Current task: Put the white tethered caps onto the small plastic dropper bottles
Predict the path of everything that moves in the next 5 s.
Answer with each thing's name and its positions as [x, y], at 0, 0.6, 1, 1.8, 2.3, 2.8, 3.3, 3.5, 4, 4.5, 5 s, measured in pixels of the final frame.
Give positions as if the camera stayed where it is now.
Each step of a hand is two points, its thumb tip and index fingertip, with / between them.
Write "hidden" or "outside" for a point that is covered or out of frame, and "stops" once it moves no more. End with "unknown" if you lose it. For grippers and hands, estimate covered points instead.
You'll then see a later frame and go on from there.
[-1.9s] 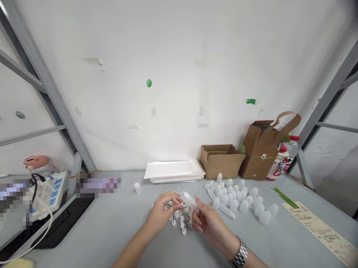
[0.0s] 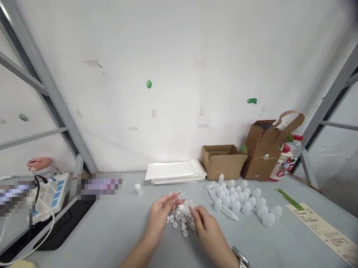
small translucent dropper bottle: [187, 211] [190, 205] [188, 208] [127, 199] [131, 193] stops
white tethered cap: [181, 206] [184, 199] [181, 202] [125, 193] [130, 190] stops
small translucent dropper bottle: [218, 205] [218, 205] [218, 205] [217, 205] [189, 242] [184, 254] [188, 266] [189, 225] [190, 211] [188, 215] [190, 210]
left hand: [178, 197]/[179, 194] [171, 189]/[177, 190] [179, 196]/[180, 195] [128, 192]/[129, 191] [133, 192]/[131, 184] [149, 196]/[150, 195] [178, 204]/[181, 204] [176, 197]/[177, 198] [176, 197]/[175, 200] [182, 200]/[181, 201] [182, 203]/[181, 200]
right hand: [190, 208]/[193, 222] [194, 202]/[195, 216] [195, 202]/[192, 205] [218, 199]/[216, 204] [189, 240]/[188, 242] [179, 267]/[184, 256] outside/[189, 264] [186, 231]/[186, 224] [187, 215]/[187, 217] [185, 220]/[187, 222] [189, 215]/[188, 212]

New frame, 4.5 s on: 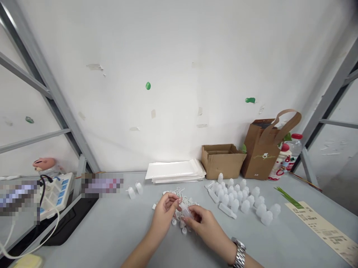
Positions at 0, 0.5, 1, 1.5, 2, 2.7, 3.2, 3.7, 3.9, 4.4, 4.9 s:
left hand: [181, 198]/[180, 200] [181, 201]/[180, 198] [183, 202]/[184, 201] [184, 204]/[185, 202] [185, 204]/[183, 197] [182, 202]/[184, 197] [183, 205]/[184, 198] [184, 202]/[185, 196] [184, 204]/[189, 199] [182, 207]/[188, 199] [180, 207]/[187, 199]
right hand: [184, 217]/[186, 220] [187, 213]/[187, 210] [188, 213]/[189, 211] [188, 214]/[189, 212] [189, 215]/[190, 212] [190, 214]/[186, 208] [188, 217]/[185, 212] [186, 217]/[185, 218] [187, 218]/[186, 219] [184, 220]/[185, 225] [184, 220]/[185, 225]

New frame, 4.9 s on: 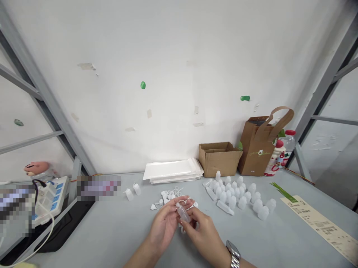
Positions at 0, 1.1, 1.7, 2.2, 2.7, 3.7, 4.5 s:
thin white cap tether: [182, 201] [176, 197] [174, 198] [176, 197] [178, 197] [176, 195] [174, 200]
left hand: [178, 207]/[185, 198] [176, 207]/[184, 195] [176, 207]/[179, 194] [176, 206]/[178, 191] [177, 207]/[180, 196] [179, 205]/[183, 194] [182, 202]/[186, 204]
right hand: [183, 219]/[184, 223] [181, 219]/[184, 225] [181, 219]/[184, 225] [180, 221]/[185, 226] [180, 221]/[185, 227] [184, 211]/[182, 222] [181, 216]/[181, 223]

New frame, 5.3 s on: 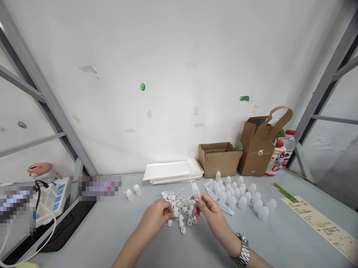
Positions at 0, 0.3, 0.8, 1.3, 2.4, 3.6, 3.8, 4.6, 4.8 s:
small translucent dropper bottle: [196, 192] [191, 202] [186, 211] [187, 211] [186, 211] [185, 208] [185, 209] [185, 208] [184, 212]
thin white cap tether: [191, 182] [180, 187] [176, 195] [176, 194] [178, 199] [178, 197] [178, 198] [174, 197] [176, 200]
white nozzle cap: [172, 214] [171, 197] [168, 194] [167, 194] [179, 203] [180, 202] [180, 204] stops
left hand: [172, 214]/[172, 218] [171, 198]/[170, 203] [170, 191]/[169, 198] [169, 191]/[168, 197] [179, 200]/[176, 200] [179, 199]/[175, 195] [178, 200]/[175, 195] [178, 199]/[172, 193] [178, 201]/[172, 194]
right hand: [196, 197]/[192, 204] [190, 205]/[189, 207] [186, 217]/[187, 217] [186, 216]/[188, 215] [188, 214]/[186, 212] [186, 206]/[186, 209] [187, 205]/[187, 218] [185, 208]/[186, 214] [184, 211]/[187, 221]

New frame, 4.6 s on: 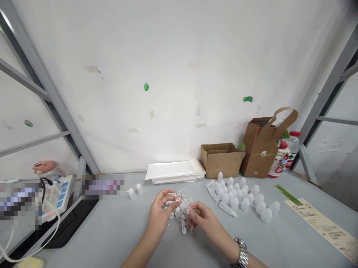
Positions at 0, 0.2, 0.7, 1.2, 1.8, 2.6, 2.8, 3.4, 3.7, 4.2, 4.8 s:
small translucent dropper bottle: [187, 208] [186, 212] [189, 204] [193, 200] [189, 208] stops
thin white cap tether: [176, 197] [178, 200] [180, 198] [181, 196] [172, 198] [172, 202] stops
white nozzle cap: [182, 204] [182, 207] [184, 198] [186, 194] [181, 203] stops
left hand: [180, 199]/[174, 193] [181, 201]/[174, 194] [184, 203]/[184, 208] [181, 199]/[183, 203] [172, 191]/[175, 189] [174, 194]/[177, 195] [174, 193]/[175, 195] [173, 193]/[174, 195] [173, 193]/[175, 194] [174, 194]/[176, 190] [176, 195]/[178, 191]
right hand: [187, 208]/[188, 214] [186, 211]/[189, 221] [190, 203]/[191, 215] [193, 202]/[194, 206] [188, 211]/[191, 214] stops

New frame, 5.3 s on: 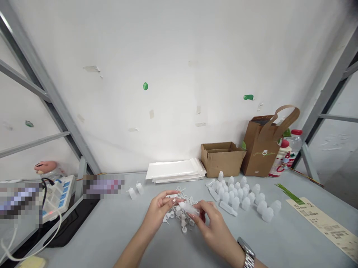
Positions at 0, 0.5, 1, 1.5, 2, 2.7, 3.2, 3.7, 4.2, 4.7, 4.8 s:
small translucent dropper bottle: [190, 209] [189, 207] [181, 222] [123, 204] [126, 203] [129, 201] stops
thin white cap tether: [176, 205] [178, 200] [174, 215] hidden hidden [123, 198] stops
white nozzle cap: [182, 205] [183, 202] [178, 217] [120, 199] [123, 199] [127, 196] stops
small translucent dropper bottle: hidden hidden hidden hidden hidden [221, 178] [221, 178] [200, 201] [202, 200] [199, 199] [197, 201]
thin white cap tether: hidden hidden hidden hidden hidden hidden hidden [174, 200] [172, 198] [167, 190] [168, 189]
left hand: [178, 198]/[180, 192] [182, 199]/[186, 198] [175, 213]/[177, 213] [122, 199]/[122, 200] [127, 199]/[127, 198] [131, 200]/[128, 198] [119, 198]/[112, 190] [172, 205]/[177, 202] [171, 199]/[173, 202] [167, 192]/[167, 188] [169, 193]/[168, 188]
right hand: [192, 213]/[193, 216] [190, 210]/[190, 217] [184, 220]/[181, 230] [182, 226]/[176, 219] [182, 228]/[176, 225] [221, 179]/[221, 183] [219, 176]/[220, 183] [200, 193]/[201, 200] [203, 193]/[203, 199] [195, 200]/[197, 202] [193, 202]/[196, 205]

